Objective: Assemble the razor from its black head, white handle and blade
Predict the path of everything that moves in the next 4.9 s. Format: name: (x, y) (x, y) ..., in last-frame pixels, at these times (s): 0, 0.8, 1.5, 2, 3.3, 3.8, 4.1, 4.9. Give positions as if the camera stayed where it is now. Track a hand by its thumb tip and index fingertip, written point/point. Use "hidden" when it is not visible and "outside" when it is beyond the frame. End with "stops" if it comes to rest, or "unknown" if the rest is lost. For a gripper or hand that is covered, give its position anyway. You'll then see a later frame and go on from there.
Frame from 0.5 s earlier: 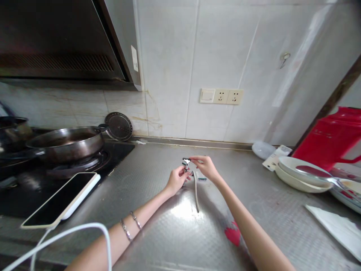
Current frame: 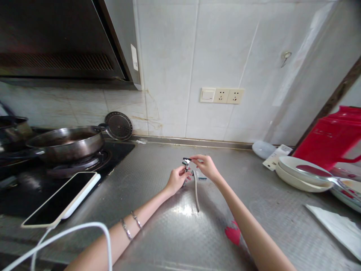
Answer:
black and silver razor handle: (186, 169) (186, 169) (177, 165) (184, 169) (186, 183) stops
dark razor blade cartridge: (187, 159) (186, 159) (173, 152) (182, 157) (185, 170) stops
left hand: (191, 172)/(190, 171) (192, 172)/(190, 171) (183, 162)/(179, 162) (179, 160)/(180, 168) (180, 163)/(180, 161) (183, 163)/(183, 165) (183, 162)/(184, 164) (188, 171)/(189, 172)
right hand: (193, 160)/(188, 159) (193, 160)/(188, 160) (177, 175)/(182, 179) (186, 178)/(188, 186) (207, 162)/(206, 171) (208, 162)/(207, 171) (207, 162)/(206, 169) (194, 169)/(191, 168)

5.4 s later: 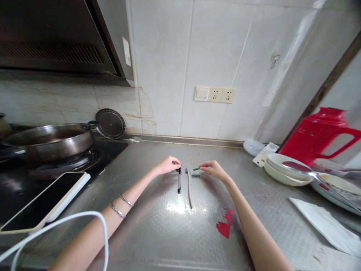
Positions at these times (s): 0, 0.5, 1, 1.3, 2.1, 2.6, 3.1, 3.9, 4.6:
black and silver razor handle: (179, 181) (179, 181) (179, 181) (179, 181) (210, 171) (236, 182) stops
white toothbrush: (189, 188) (189, 188) (189, 188) (189, 188) (189, 188) (191, 187) (202, 175) (252, 183) (250, 188)
dark razor blade cartridge: (178, 169) (178, 169) (178, 169) (178, 169) (205, 160) (229, 169) stops
left hand: (181, 166)/(182, 167) (182, 165)/(182, 167) (182, 163)/(182, 165) (177, 157)/(176, 163) (187, 180)/(182, 185) (192, 191)/(188, 194) (199, 185)/(195, 189) (193, 177)/(193, 166) (196, 175)/(194, 162)
right hand: (201, 168)/(199, 169) (198, 172)/(197, 172) (198, 169)/(197, 170) (185, 172)/(190, 180) (211, 172)/(215, 181) (236, 183)/(241, 187) (203, 173)/(208, 185) (245, 179)/(248, 183) (243, 174)/(247, 179)

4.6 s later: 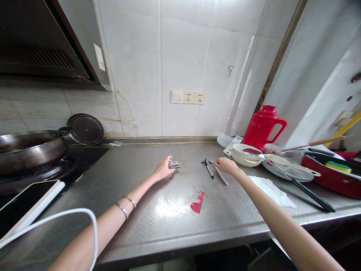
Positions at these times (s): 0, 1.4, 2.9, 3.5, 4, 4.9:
clear plastic blade case: (175, 165) (224, 169) (220, 169) stops
teal razor blade cartridge: (175, 166) (224, 169) stops
left hand: (175, 169)/(173, 158) (156, 165)/(157, 162) (147, 171)/(147, 173) (147, 173)/(147, 175) (147, 173)/(147, 175) (148, 170)/(147, 174)
right hand: (213, 163)/(218, 167) (227, 173)/(221, 165) (174, 170)/(178, 176) (175, 171)/(178, 176) (206, 159)/(210, 165) (207, 171)/(211, 176)

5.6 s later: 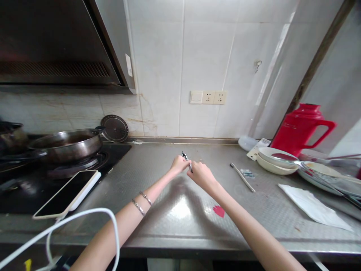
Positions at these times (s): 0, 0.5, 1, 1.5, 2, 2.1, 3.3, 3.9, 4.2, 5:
black and silver razor handle: (188, 163) (174, 168) (175, 169) stops
white toothbrush: (243, 178) (243, 177) (243, 177) (234, 173) (188, 171) (186, 171) (192, 173) stops
clear plastic blade case: (248, 174) (248, 174) (248, 174) (248, 174) (248, 174) (248, 174) (248, 172) (217, 165) (200, 170) (192, 166)
dark razor blade cartridge: (183, 154) (172, 158) (174, 160) stops
teal razor blade cartridge: (248, 174) (248, 174) (248, 174) (248, 174) (248, 174) (248, 174) (248, 173) (217, 166) (201, 170) (193, 167)
left hand: (191, 162)/(186, 168) (175, 167)/(173, 169) (177, 168)/(173, 171) (178, 168)/(174, 172) (178, 167)/(174, 173) (178, 166)/(174, 173) (178, 160)/(175, 165) (192, 168)/(190, 160) (199, 177)/(196, 166) (192, 172)/(188, 167)
right hand: (192, 171)/(192, 170) (229, 172)/(231, 176) (241, 177)/(247, 179) (232, 175)/(236, 180) (188, 172)/(190, 174) (186, 172)/(188, 174) (256, 178)/(244, 167) (223, 171)/(214, 157) (207, 175)/(197, 160) (205, 169)/(201, 156)

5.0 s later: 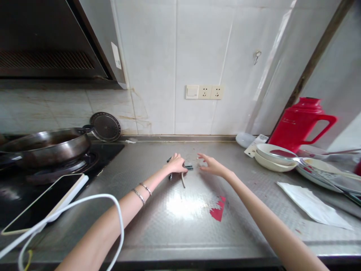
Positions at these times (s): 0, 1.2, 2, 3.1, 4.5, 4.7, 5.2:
black and silver razor handle: (171, 175) (171, 175) (171, 175) (166, 163) (164, 168) (165, 166) (169, 160)
white toothbrush: (183, 178) (180, 170) (181, 173) stops
dark razor blade cartridge: (169, 160) (169, 160) (169, 160) (167, 152) (150, 155) stops
left hand: (188, 172)/(184, 167) (167, 162)/(167, 166) (167, 164)/(167, 167) (170, 157)/(171, 159) (168, 157)/(169, 163) (168, 157)/(172, 162) (174, 154)/(173, 155)
right hand: (202, 168)/(197, 154) (181, 176)/(183, 181) (204, 163)/(206, 169) (204, 163)/(206, 168) (204, 163)/(206, 169) (204, 163)/(206, 169) (193, 161)/(196, 168)

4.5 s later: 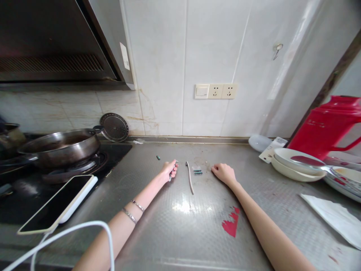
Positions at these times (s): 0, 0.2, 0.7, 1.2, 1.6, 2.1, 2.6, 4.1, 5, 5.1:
black and silver razor handle: (172, 172) (173, 170) (178, 165) (182, 166) (183, 168) (183, 167) (181, 162) stops
white toothbrush: (190, 178) (190, 178) (190, 178) (187, 174) (190, 175) (194, 165) (201, 154) (198, 157) stops
left hand: (176, 160)/(177, 166) (176, 159)/(180, 165) (182, 157)/(181, 159) (188, 161)/(185, 160) (189, 163)/(187, 162) stops
right hand: (214, 168)/(216, 173) (214, 168)/(216, 174) (203, 166)/(205, 173) (188, 182)/(191, 185) (190, 183)/(192, 186) (195, 173)/(197, 180) (210, 157)/(205, 156) (210, 158)/(205, 157) stops

